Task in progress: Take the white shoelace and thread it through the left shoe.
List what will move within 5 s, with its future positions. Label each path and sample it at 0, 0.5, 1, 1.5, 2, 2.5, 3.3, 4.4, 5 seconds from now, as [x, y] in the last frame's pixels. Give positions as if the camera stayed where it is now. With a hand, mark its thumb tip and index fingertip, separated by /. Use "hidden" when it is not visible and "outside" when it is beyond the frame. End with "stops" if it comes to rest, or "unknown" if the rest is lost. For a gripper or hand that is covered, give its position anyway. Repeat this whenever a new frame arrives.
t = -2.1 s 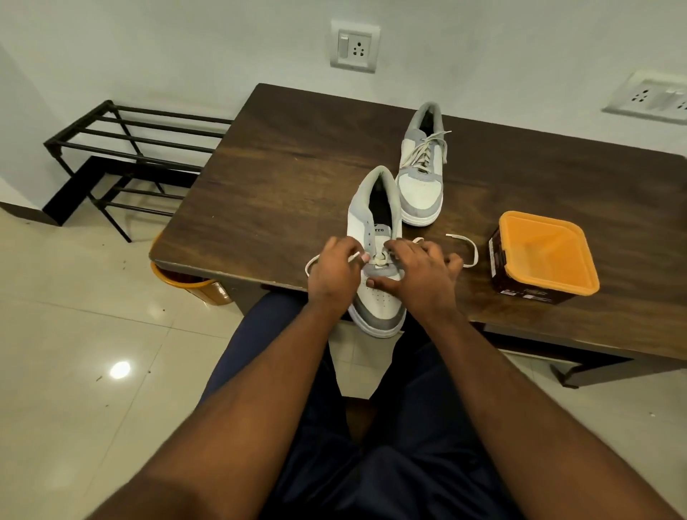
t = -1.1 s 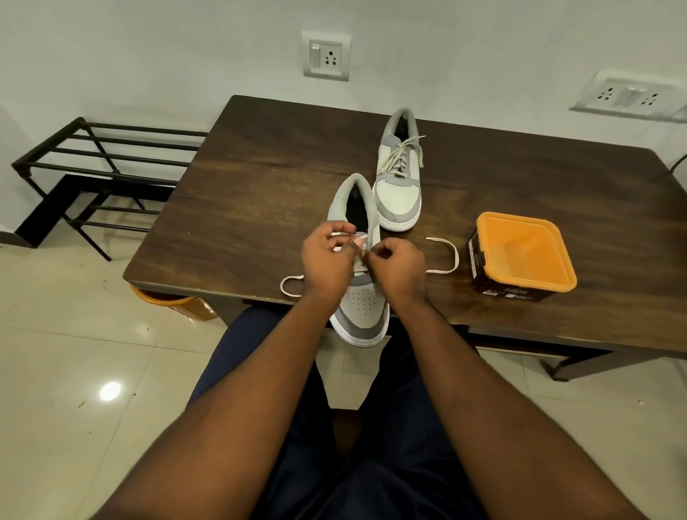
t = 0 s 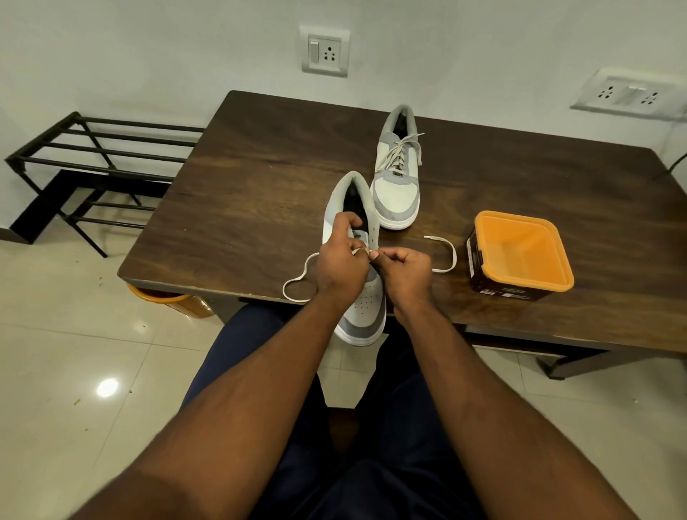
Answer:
white shoelace: [366, 255] [370, 260] [377, 256] [380, 248] [371, 253] [366, 263] [357, 259] [355, 260] [348, 257]
left hand: [365, 249]/[361, 225] [359, 246]/[362, 209] [364, 262]/[355, 234] [363, 261]/[350, 233] [362, 262]/[352, 239] [345, 262]/[346, 255] [353, 268]/[351, 268] [348, 235]/[333, 229] [337, 236]/[338, 250]
right hand: [371, 253]/[370, 251] [377, 251]/[375, 252] [395, 250]/[386, 230] [444, 201]/[443, 187] [390, 225]/[393, 224] [372, 292]/[357, 281] [351, 274]/[345, 262] [364, 256]/[358, 251] [355, 242]/[349, 243]

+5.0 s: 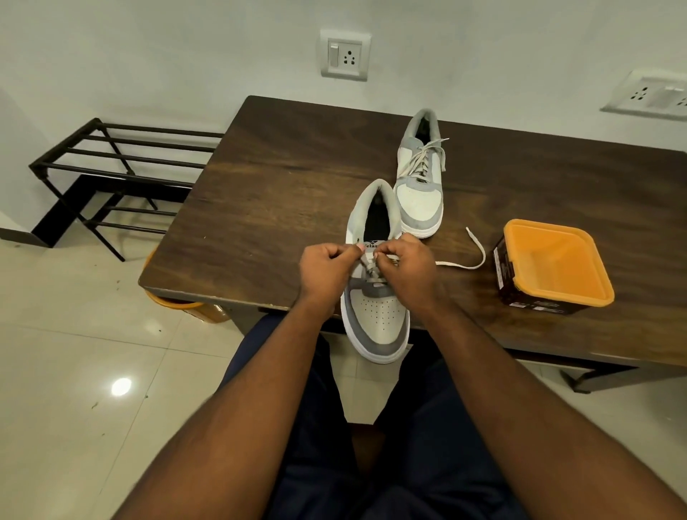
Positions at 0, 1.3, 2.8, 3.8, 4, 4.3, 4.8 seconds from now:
white shoelace: [372, 268] [370, 271] [371, 267] [377, 270] [381, 269] [391, 267] [392, 267]
left hand: [361, 246]/[362, 261] [317, 225]/[320, 234] [319, 254]/[306, 220] [371, 259]/[372, 250] [370, 255]/[378, 242] [387, 251]/[394, 214] [383, 250]/[400, 223]
right hand: [380, 253]/[373, 253] [381, 274]/[384, 239] [387, 252]/[396, 260] [384, 258]/[382, 257] [391, 261]/[390, 256] [394, 262]/[394, 257] [397, 256]/[393, 258]

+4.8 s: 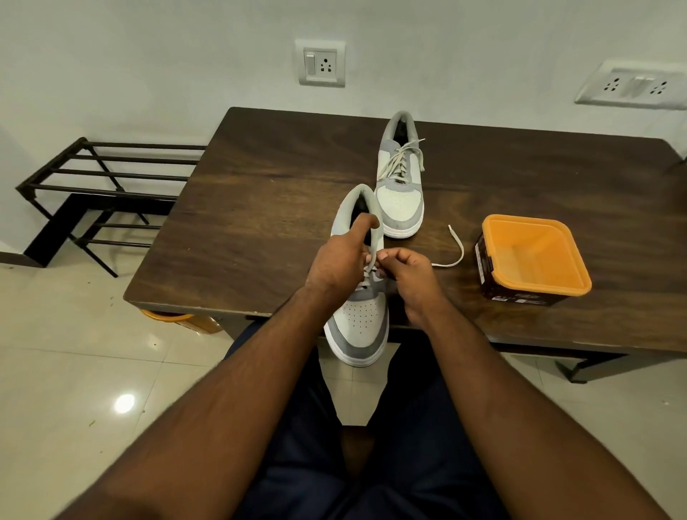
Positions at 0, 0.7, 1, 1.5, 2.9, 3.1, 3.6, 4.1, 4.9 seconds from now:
white shoelace: [371, 269] [381, 263] [370, 265] [373, 265] [370, 275] [368, 277] [360, 267] [354, 265] [352, 260]
left hand: [362, 253]/[377, 225] [366, 276]/[361, 245] [366, 274]/[354, 244] [364, 278]/[353, 247] [345, 282]/[348, 279] [343, 283]/[337, 267] [337, 227]/[328, 247] [342, 237]/[337, 263] [313, 254]/[318, 249]
right hand: [377, 258]/[372, 260] [429, 226]/[429, 212] [378, 257]/[376, 259] [397, 265]/[416, 225] [401, 271]/[402, 262] [375, 290]/[381, 238] [368, 251]/[364, 250] [358, 246]/[354, 245] [346, 272]/[350, 249]

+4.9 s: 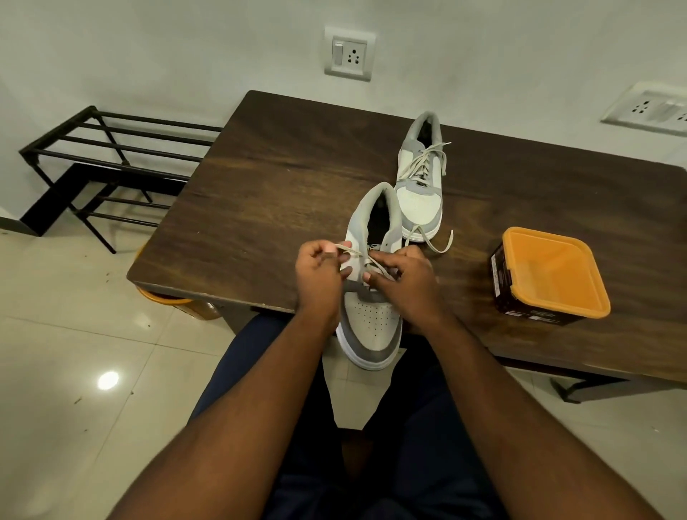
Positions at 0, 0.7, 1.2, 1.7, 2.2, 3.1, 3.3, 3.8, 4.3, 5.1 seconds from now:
white shoelace: [370, 261] [372, 260] [375, 262] [374, 264] [378, 264] [396, 259] [394, 260] [395, 249] [401, 240] [387, 263]
left hand: [330, 250]/[336, 245] [310, 245]/[309, 253] [359, 256]/[357, 261] [331, 243]/[341, 232] [370, 237]/[376, 228] [394, 240]/[393, 254] [395, 251]/[390, 259] [391, 264]/[377, 231] [391, 265]/[376, 237] [358, 262]/[381, 277]
right hand: [363, 272]/[368, 248] [367, 274]/[382, 240] [368, 274]/[384, 241] [400, 253]/[408, 235] [386, 245]/[387, 251] [400, 252]/[395, 249] [395, 252]/[396, 251] [430, 227]/[427, 214] [447, 186]/[450, 183] [392, 261]/[377, 249]

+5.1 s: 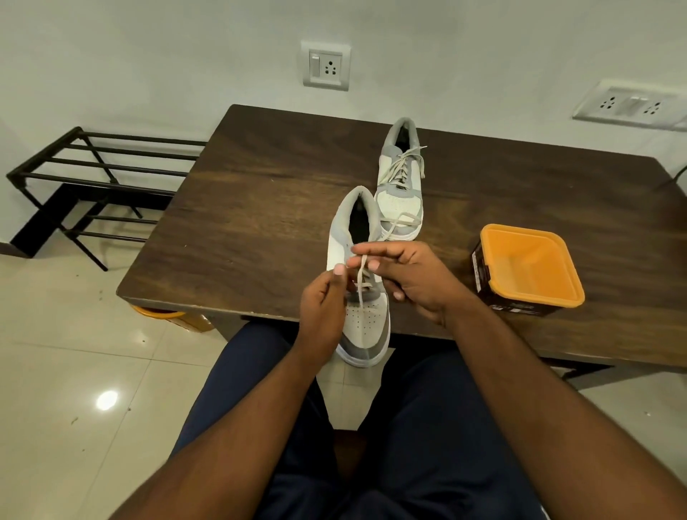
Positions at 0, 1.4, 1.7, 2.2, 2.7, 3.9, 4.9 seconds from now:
white shoelace: [365, 266] [361, 259] [358, 260] [353, 260] [353, 255] [358, 266] [354, 251]
left hand: [338, 266]/[361, 279] [331, 230]/[340, 214] [346, 263]/[349, 225] [346, 260]/[335, 233] [258, 234]/[270, 222] [343, 239]/[342, 251] [357, 238]/[367, 242]
right hand: [369, 264]/[354, 252] [371, 231]/[365, 233] [363, 236]/[356, 238] [354, 240]/[345, 244] [363, 248]/[355, 237] [372, 243]/[374, 254] [387, 227]/[357, 202]

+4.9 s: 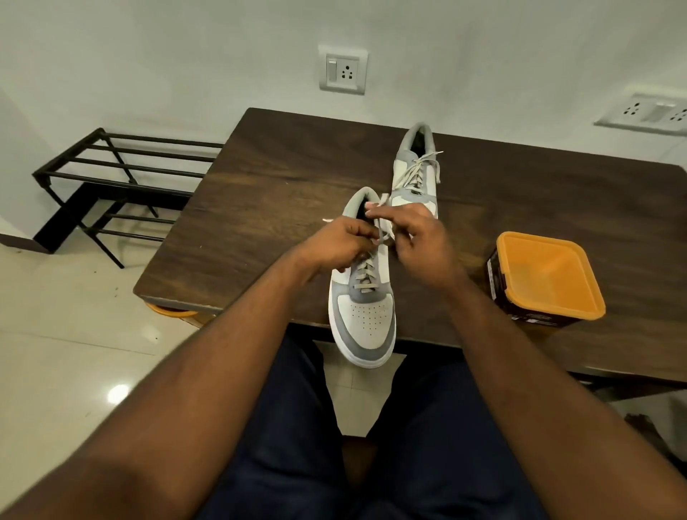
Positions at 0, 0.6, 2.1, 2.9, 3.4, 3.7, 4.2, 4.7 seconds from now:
left hand: [371, 243]/[382, 246] [359, 237]/[363, 221] [339, 239]/[335, 255] [346, 224]/[351, 211] [361, 233]/[362, 225] [358, 229]/[360, 232] [355, 235]/[349, 221] [377, 241]/[357, 255]
right hand: [403, 232]/[373, 206] [375, 232]/[366, 229] [387, 255]/[384, 257] [373, 227]/[367, 210] [369, 240]/[365, 229] [365, 242]/[374, 240] [375, 242]/[390, 251] [370, 246]/[389, 240]

